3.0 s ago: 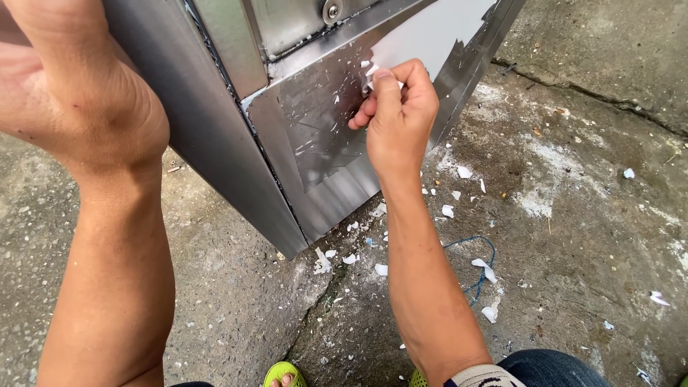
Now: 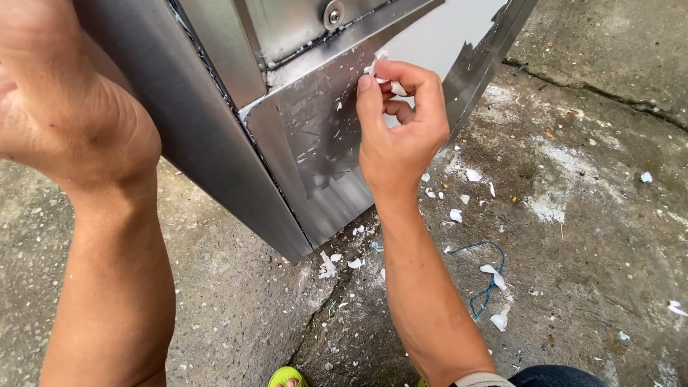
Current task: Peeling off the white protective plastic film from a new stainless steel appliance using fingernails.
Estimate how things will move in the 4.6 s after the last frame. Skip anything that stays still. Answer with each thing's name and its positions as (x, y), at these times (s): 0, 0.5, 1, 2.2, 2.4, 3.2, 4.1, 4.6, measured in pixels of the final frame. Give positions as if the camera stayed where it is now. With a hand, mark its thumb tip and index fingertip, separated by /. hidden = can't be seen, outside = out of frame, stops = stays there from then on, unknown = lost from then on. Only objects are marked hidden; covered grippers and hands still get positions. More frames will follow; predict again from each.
small white film scrap: (377, 67) (400, 88) (520, 40) hidden hidden hidden hidden hidden
right hand: (366, 81)/(379, 71) (375, 77)/(383, 82) (546, 31)/(531, 31) (444, 154)/(434, 160) (446, 148)/(442, 151) (397, 61)/(406, 67) (405, 58)/(420, 66) (410, 54)/(423, 62)

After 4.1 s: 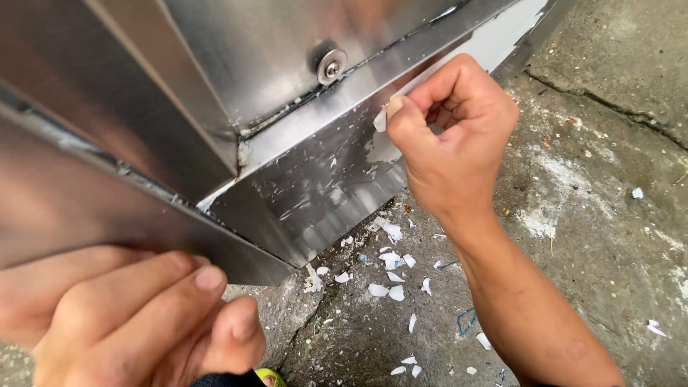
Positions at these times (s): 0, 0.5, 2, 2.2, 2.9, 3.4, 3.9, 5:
white film scrap: (382, 118) (384, 117) (374, 121) (381, 126) (374, 120) (384, 118) (384, 111) (411, 89)
left hand: (249, 280)/(212, 277) (254, 266)/(220, 266) (226, 303)/(174, 287) (229, 290)/(181, 284) (234, 268)/(183, 256) (245, 254)/(208, 269) (242, 246)/(189, 261) (233, 231)/(207, 229)
right hand: (396, 101)/(413, 115) (402, 97)/(418, 111) (387, 112)/(406, 123) (392, 114)/(414, 128) (385, 114)/(401, 124) (393, 114)/(412, 125) (391, 113)/(405, 125) (427, 90)/(449, 81)

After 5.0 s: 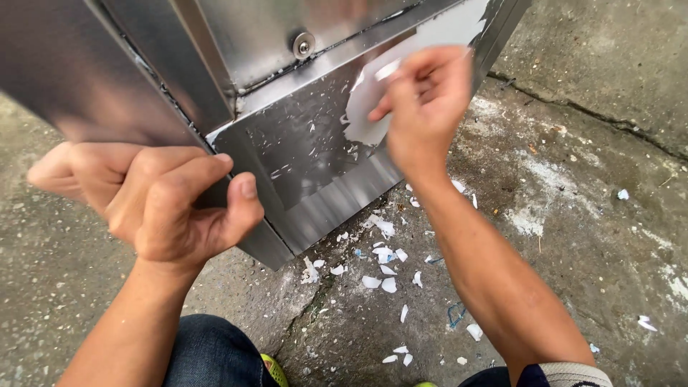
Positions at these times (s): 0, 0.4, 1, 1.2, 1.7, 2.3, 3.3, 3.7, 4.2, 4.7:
white film scrap: hidden hidden hidden hidden (380, 77) (396, 87) (473, 118) hidden hidden hidden
left hand: (242, 166)/(224, 167) (237, 178)/(220, 182) (242, 173)/(222, 181) (240, 176)/(218, 185) (239, 177)/(216, 186) (230, 177)/(211, 187) (233, 176)/(213, 180) (237, 171)/(220, 183) (240, 184)/(209, 191) (241, 183)/(213, 189)
right hand: (400, 71)/(415, 62) (393, 89)/(414, 85) (371, 83)/(376, 96) (375, 85)/(378, 95) (384, 87)/(387, 94) (409, 103)/(409, 108) (453, 97)/(473, 89) (367, 102)/(375, 100) (370, 93)/(372, 98) (376, 102)/(378, 109)

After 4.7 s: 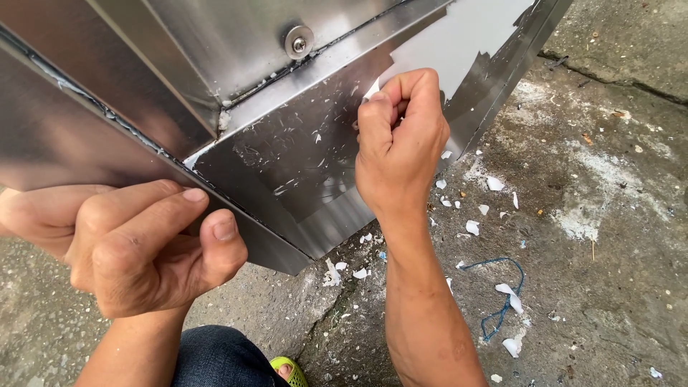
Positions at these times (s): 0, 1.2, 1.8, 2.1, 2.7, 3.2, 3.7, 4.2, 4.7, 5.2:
jagged white film scrap: (373, 89) (384, 83) (378, 97) (377, 96) (382, 91) (384, 97) (381, 104) (475, 116) hidden hidden
left hand: (221, 202)/(190, 209) (215, 202)/(185, 212) (213, 205)/(186, 214) (213, 202)/(190, 212) (207, 200)/(179, 212) (211, 203)/(183, 210) (203, 203)/(180, 212) (204, 196)/(179, 208) (205, 194)/(184, 205) (214, 199)/(190, 208)
right hand: (381, 99)/(382, 108) (380, 90)/(390, 111) (383, 103)/(398, 116) (404, 98)/(405, 118) (368, 98)/(383, 123) (382, 103)/(402, 124) (440, 116)/(404, 103) (492, 109)/(478, 114) (435, 114)/(428, 123) (363, 116)/(364, 133)

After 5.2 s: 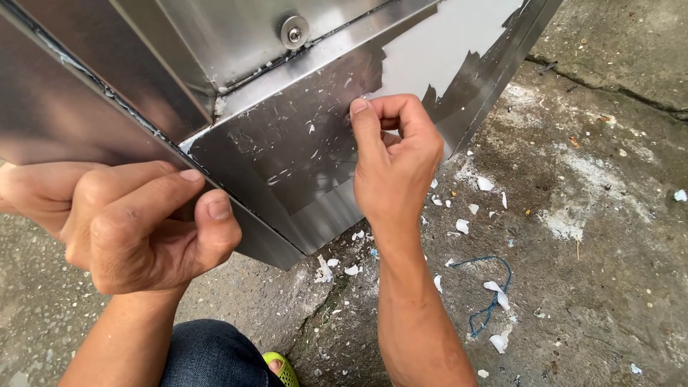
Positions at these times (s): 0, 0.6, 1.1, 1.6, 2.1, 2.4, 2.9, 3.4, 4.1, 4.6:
curled white film strip: hidden (369, 109) (382, 124) (468, 145) (349, 148) (350, 146) (354, 145) (357, 145) (361, 140) (356, 145)
left hand: (214, 179)/(190, 186) (212, 182)/(183, 192) (213, 178)/(185, 189) (204, 179)/(176, 186) (209, 179)/(178, 181) (217, 190)/(177, 184) (222, 183)/(186, 184) (227, 167)/(202, 175) (227, 167)/(199, 177) (218, 170)/(190, 179)
right hand: (359, 105)/(360, 122) (377, 118)/(378, 127) (398, 137)/(395, 141) (482, 146)/(478, 133) (347, 118)/(347, 132) (348, 119)/(356, 131) (350, 114)/(361, 133) (355, 117)/(363, 131) (361, 113)/(370, 122) (355, 118)/(374, 129)

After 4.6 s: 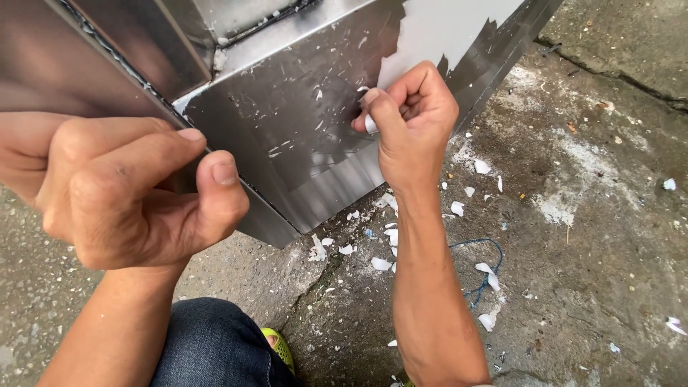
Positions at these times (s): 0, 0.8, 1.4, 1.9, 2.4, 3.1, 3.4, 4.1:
curled white film strip: (371, 124) (380, 131) (442, 144) hidden hidden hidden hidden hidden
left hand: (219, 140)/(186, 150) (213, 137)/(189, 153) (200, 161)/(172, 168) (213, 139)/(185, 145) (225, 160)/(185, 151) (208, 140)/(176, 145) (314, 154)/(291, 89) (292, 126)/(311, 103)
right hand: (372, 93)/(393, 106) (390, 100)/(409, 110) (460, 135)/(469, 131) (382, 130)/(382, 130) (364, 96)/(376, 103) (446, 111)/(435, 139) (501, 123)/(478, 140) (416, 113)/(413, 113)

